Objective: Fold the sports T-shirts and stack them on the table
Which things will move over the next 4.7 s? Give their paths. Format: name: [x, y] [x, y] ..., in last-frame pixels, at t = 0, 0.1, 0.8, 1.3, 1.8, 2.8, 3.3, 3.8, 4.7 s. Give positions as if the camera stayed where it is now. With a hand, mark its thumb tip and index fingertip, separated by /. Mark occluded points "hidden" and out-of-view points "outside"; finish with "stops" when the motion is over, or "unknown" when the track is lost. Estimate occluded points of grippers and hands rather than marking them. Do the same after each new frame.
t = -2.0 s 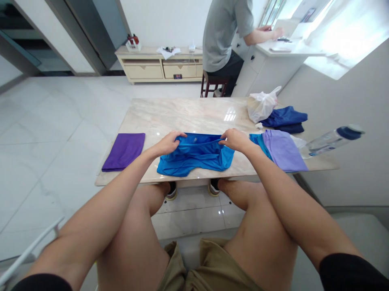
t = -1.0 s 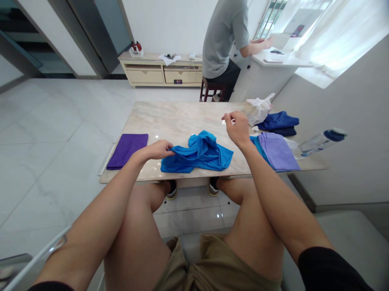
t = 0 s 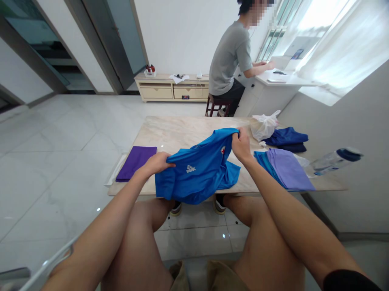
bright blue sports T-shirt with white print: [198, 168] [203, 161] [202, 177] [204, 178] [206, 164] [237, 211] [243, 211] [208, 175] [203, 166]
left hand: [178, 163]/[174, 161] [168, 146]/[166, 147] [183, 168]/[188, 169] [176, 160]/[179, 160] [164, 137]/[163, 143] [126, 138]/[132, 133] [111, 141]/[118, 142] [152, 153]/[150, 160] [184, 169]/[181, 160]
right hand: [236, 131]/[232, 132] [250, 127]/[244, 125] [223, 158]/[220, 160] [233, 152]/[230, 155] [257, 129]/[251, 132] [324, 130]/[312, 125] [329, 128]/[315, 123] [254, 150]/[255, 151] [218, 165]/[219, 158]

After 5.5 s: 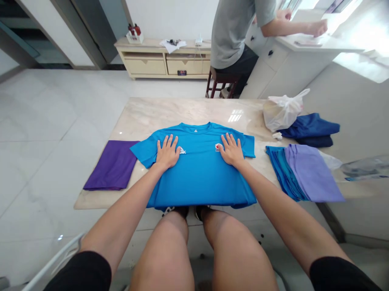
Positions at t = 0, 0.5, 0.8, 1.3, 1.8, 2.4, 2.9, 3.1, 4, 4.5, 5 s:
bright blue sports T-shirt with white print: [199, 166] [199, 166] [199, 166] [195, 166] [196, 166] [196, 165] [196, 165] [199, 166] [204, 173] stops
left hand: [180, 147]/[177, 138] [178, 178]/[176, 164] [179, 172]/[179, 160] [181, 171]/[179, 159] [181, 171]/[180, 158] [182, 171]/[181, 157] [157, 210]/[151, 202] [160, 212]/[148, 207] [184, 186]/[183, 173] [168, 184]/[163, 171] [162, 164]/[158, 156]
right hand: [219, 146]/[221, 136] [225, 177]/[227, 165] [252, 158]/[250, 155] [251, 145]/[252, 148] [254, 143]/[256, 144] [259, 137]/[260, 135] [251, 211]/[252, 207] [240, 208]/[243, 201] [219, 186]/[213, 174] [231, 181]/[235, 167] [235, 165]/[236, 156]

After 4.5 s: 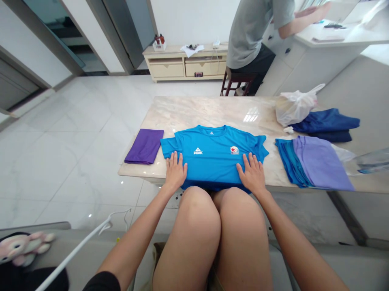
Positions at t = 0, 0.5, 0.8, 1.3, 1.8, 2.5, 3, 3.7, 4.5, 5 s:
left hand: [185, 163]/[181, 153] [180, 148]/[177, 142] [177, 145]/[168, 138] [171, 144]/[166, 141] [170, 141]/[167, 143] [193, 145]/[194, 139] [198, 152]/[197, 142] [192, 150]/[194, 142] stops
right hand: [238, 165]/[243, 155] [243, 153]/[245, 146] [242, 144]/[250, 138] [257, 153]/[259, 149] [256, 155]/[258, 149] [256, 156]/[258, 149] [236, 154]/[237, 144] [260, 141]/[268, 143] [256, 137]/[260, 138] [229, 148]/[227, 142]

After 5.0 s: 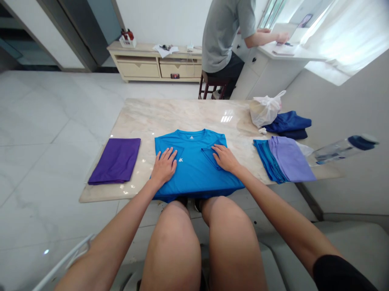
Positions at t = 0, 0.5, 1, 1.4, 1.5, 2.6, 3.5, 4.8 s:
bright blue sports T-shirt with white print: [194, 164] [194, 165] [194, 165] [194, 165] [193, 165] [186, 126] [186, 145] [187, 150]
left hand: [176, 160]/[178, 151] [176, 160]/[178, 151] [184, 158]/[186, 148] [165, 138]/[160, 132] [167, 141]/[161, 134] [156, 86]/[155, 95] [162, 155]/[165, 153] [175, 243]/[181, 222]
right hand: [213, 153]/[211, 147] [210, 147]/[211, 139] [201, 155]/[198, 146] [221, 139]/[220, 131] [220, 141]/[220, 132] [223, 89]/[220, 86] [210, 153]/[207, 149] [237, 233]/[234, 207]

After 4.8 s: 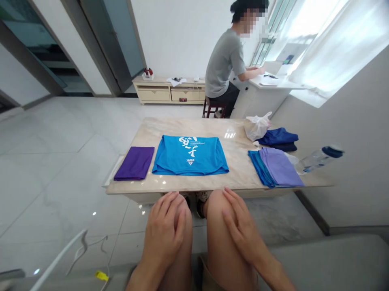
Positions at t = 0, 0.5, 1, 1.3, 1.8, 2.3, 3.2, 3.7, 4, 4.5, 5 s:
left hand: [182, 209]/[185, 198] [171, 216]/[173, 199] [172, 218]/[174, 200] [172, 218]/[174, 200] [160, 273]/[158, 239] [169, 287]/[152, 262] [161, 256]/[144, 239] [157, 261]/[141, 242] [156, 244]/[152, 227] [162, 161]/[163, 162] [166, 151]/[162, 154]
right hand: [226, 209]/[224, 192] [225, 220]/[231, 198] [225, 221]/[230, 199] [227, 222]/[232, 199] [249, 287]/[257, 257] [220, 262]/[244, 234] [227, 261]/[248, 236] [252, 252]/[274, 235] [259, 245]/[272, 227] [226, 155]/[224, 156] [215, 152]/[217, 154]

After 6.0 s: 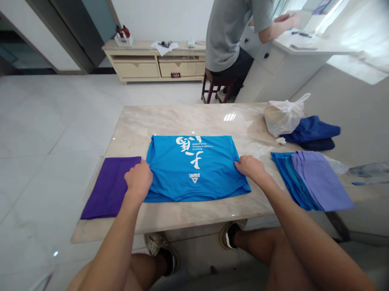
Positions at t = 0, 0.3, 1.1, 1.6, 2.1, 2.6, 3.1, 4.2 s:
bright blue sports T-shirt with white print: [194, 167] [195, 167] [194, 169] [202, 178] [199, 180] [186, 182] [188, 181] [185, 180]
left hand: [146, 165]/[145, 168] [149, 170]/[145, 174] [255, 190]/[241, 181] [254, 200]/[254, 200] [234, 200]/[225, 201] [173, 190]/[167, 194] [170, 188]/[165, 187] [156, 185]/[155, 189]
right hand: [237, 162]/[241, 163] [242, 162]/[249, 165] [254, 165]/[257, 168] [242, 155]/[246, 161] [237, 146]/[239, 140] [191, 138]/[191, 137] [179, 146]/[180, 143] [197, 148]/[197, 147]

